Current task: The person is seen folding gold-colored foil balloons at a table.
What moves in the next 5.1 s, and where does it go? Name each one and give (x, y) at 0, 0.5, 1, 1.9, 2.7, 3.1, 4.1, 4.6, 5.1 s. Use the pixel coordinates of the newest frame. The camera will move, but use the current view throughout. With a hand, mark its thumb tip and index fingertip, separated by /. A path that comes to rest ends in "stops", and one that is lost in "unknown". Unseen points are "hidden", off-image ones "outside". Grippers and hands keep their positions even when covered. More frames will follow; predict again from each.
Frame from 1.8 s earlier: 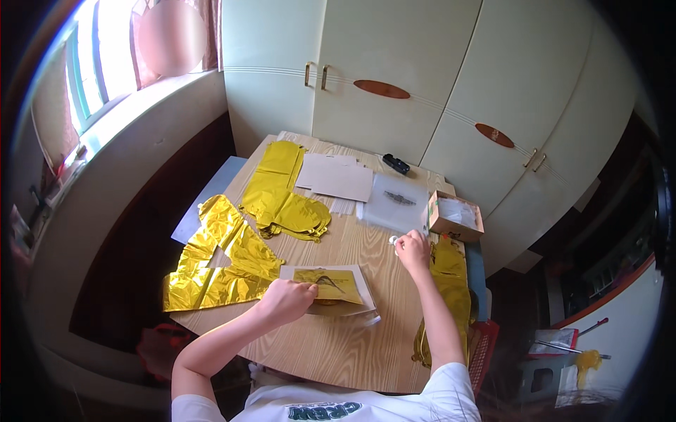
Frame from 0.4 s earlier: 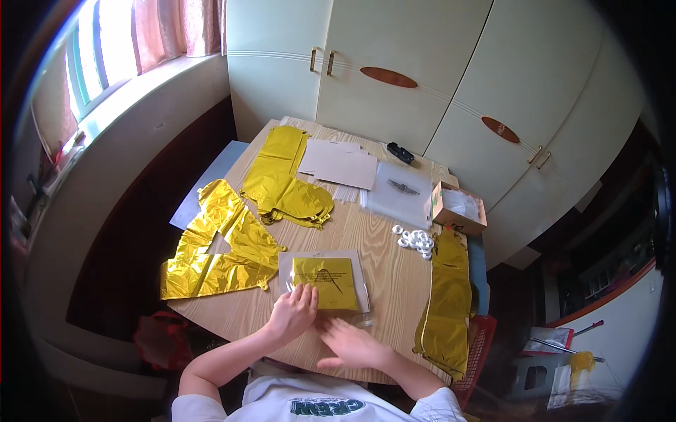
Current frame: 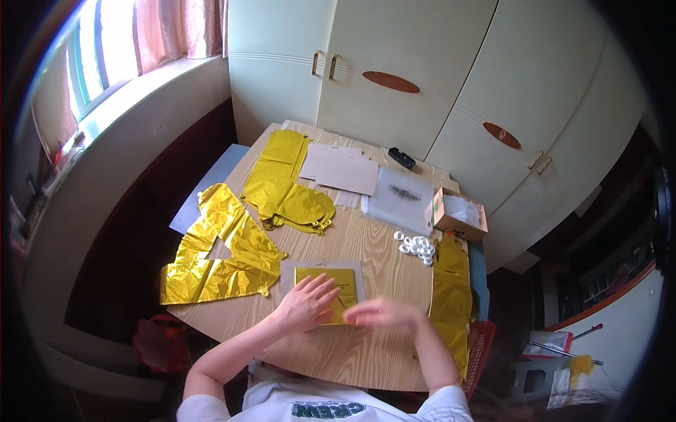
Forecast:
thin white straw: hidden hidden hidden (349, 196) (366, 228) (360, 346) (368, 332) hidden hidden
left hand: (332, 318)/(338, 289) (343, 325)/(350, 292) (345, 324)/(351, 293) unknown
right hand: (355, 322)/(344, 313) (351, 205)/(349, 204) (343, 208)/(344, 210) (346, 212)/(346, 212) (369, 245)/(367, 236) (367, 373)/(361, 365) (368, 357)/(362, 347) (365, 330)/(359, 319) (364, 328)/(363, 320)

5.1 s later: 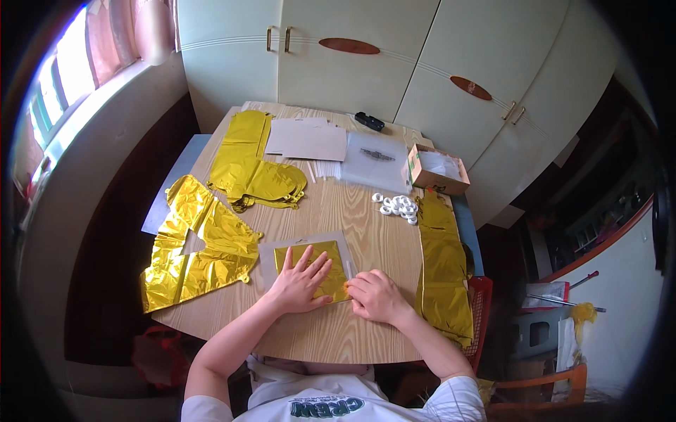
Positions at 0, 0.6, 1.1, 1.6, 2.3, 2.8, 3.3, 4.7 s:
clear packet with folded gold balloons and card: (308, 271) (313, 272) (312, 272) (312, 271) (312, 273) (317, 293) (315, 297) (318, 316)
right hand: (356, 300)/(353, 292) (300, 342)/(295, 330) (287, 333)/(286, 326) (288, 334)/(286, 327) (288, 331)/(288, 327) (472, 313)/(469, 321) (353, 340)/(344, 330) (366, 365)/(368, 355)

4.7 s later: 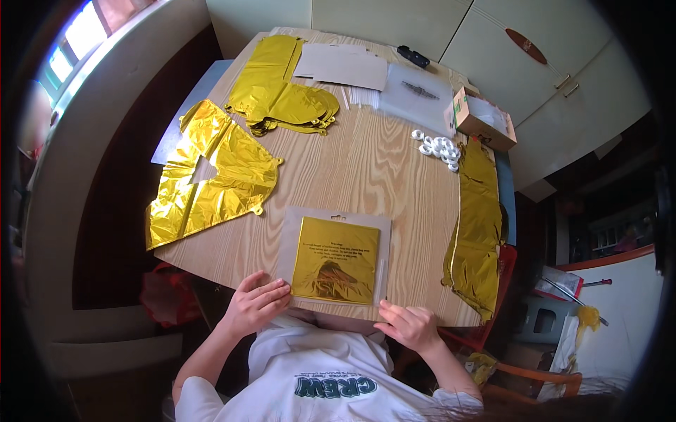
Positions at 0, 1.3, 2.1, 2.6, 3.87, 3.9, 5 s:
clear packet with folded gold balloons and card: (336, 261) (334, 261) (334, 260) (335, 257) (331, 256) (333, 253) (339, 230)
left hand: (283, 302)/(287, 297) (282, 289)/(279, 294) (284, 287)/(275, 289) (295, 298)/(296, 285) (287, 249)/(291, 231) (287, 246)/(292, 230) (289, 236)/(274, 194)
right hand: (380, 323)/(385, 312) (377, 300)/(386, 310) (381, 296)/(389, 289) (372, 306)/(365, 296) (378, 291)/(384, 274) (381, 287)/(390, 269) (384, 250)/(391, 241)

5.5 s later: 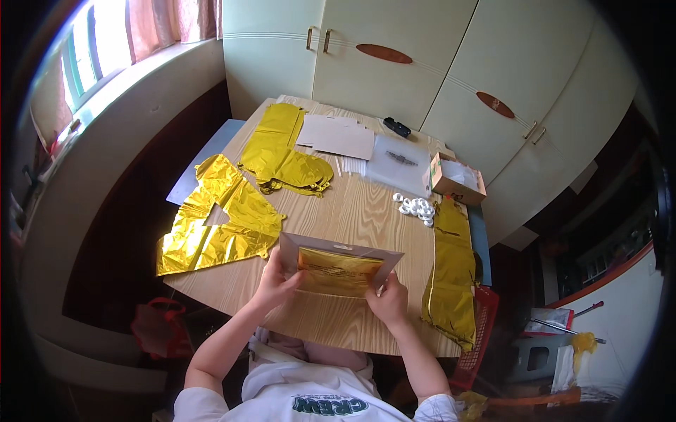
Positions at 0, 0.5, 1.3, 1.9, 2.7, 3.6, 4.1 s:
clear packet with folded gold balloons and card: (338, 270) (336, 270) (336, 278) (338, 281) (334, 274) (529, 314) (465, 320)
left hand: (303, 272)/(294, 246) (303, 272)/(293, 246) (340, 281)/(342, 256) (337, 282)/(322, 246) (314, 231)/(314, 227) (378, 339)/(401, 337) (327, 318)/(342, 315)
right hand: (368, 286)/(379, 273) (367, 288)/(375, 280) (348, 283)/(349, 262) (345, 287)/(352, 262) (357, 282)/(363, 257) (513, 337)/(517, 334) (459, 359)/(461, 360)

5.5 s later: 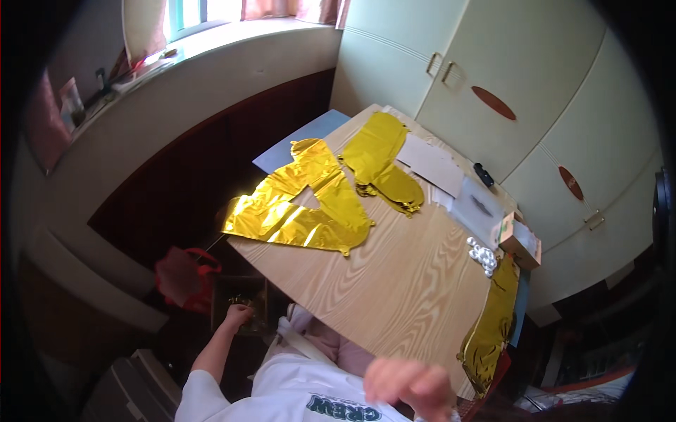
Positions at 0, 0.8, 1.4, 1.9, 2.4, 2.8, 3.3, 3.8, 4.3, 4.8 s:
gold foil letter A balloon: (322, 200) (322, 200) (322, 200) (322, 200) (322, 200) (330, 194) (328, 197) (286, 155) (265, 134) (240, 86)
left hand: (255, 311)/(254, 312) (247, 307)/(254, 310) (250, 303)/(252, 307) (225, 284)/(217, 278) (332, 236)/(335, 213) (336, 250)/(336, 220) (344, 249)/(340, 235) (261, 125)/(257, 127) (216, 92)/(213, 94) (194, 40)/(188, 43)
right hand: (440, 414)/(399, 397) outside outside (377, 306)/(382, 282) (350, 255)/(359, 237) (346, 252)/(348, 233) (348, 251)/(353, 225) (343, 253)/(347, 235) stops

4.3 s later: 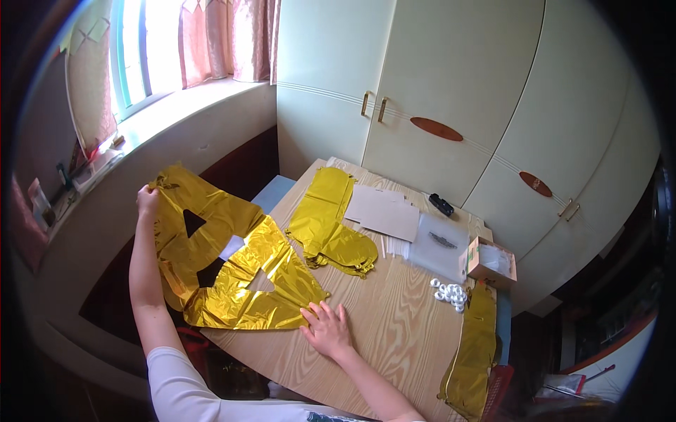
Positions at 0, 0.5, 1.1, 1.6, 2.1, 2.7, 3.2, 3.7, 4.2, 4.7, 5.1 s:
gold foil letter A balloon: (211, 216) (177, 174) (263, 245) (333, 417) (355, 356) (411, 348) (424, 345) (435, 338) stops
gold foil letter F balloon: (473, 348) (473, 348) (473, 348) (473, 348) (473, 348) (473, 348) (474, 346) (473, 350) (509, 338) (559, 331) (472, 373)
left hand: (157, 186)/(155, 187) (125, 138)/(121, 141) (265, 281)/(270, 276) (259, 339)/(261, 338) (285, 255)/(286, 248) (378, 346)/(382, 314) (369, 360)/(382, 326) (458, 366)/(463, 344) (456, 374)/(469, 345) (458, 373)/(471, 345) (447, 327)/(444, 320)
right hand: (303, 327)/(305, 308) (299, 327)/(301, 308) (319, 316)/(342, 279) (372, 374)/(360, 342) (359, 362)/(352, 357) (420, 354)/(426, 355) (450, 374)/(465, 355) (477, 361)/(468, 359) (547, 339)/(538, 332) (571, 343)/(565, 334) (443, 373)/(448, 369)

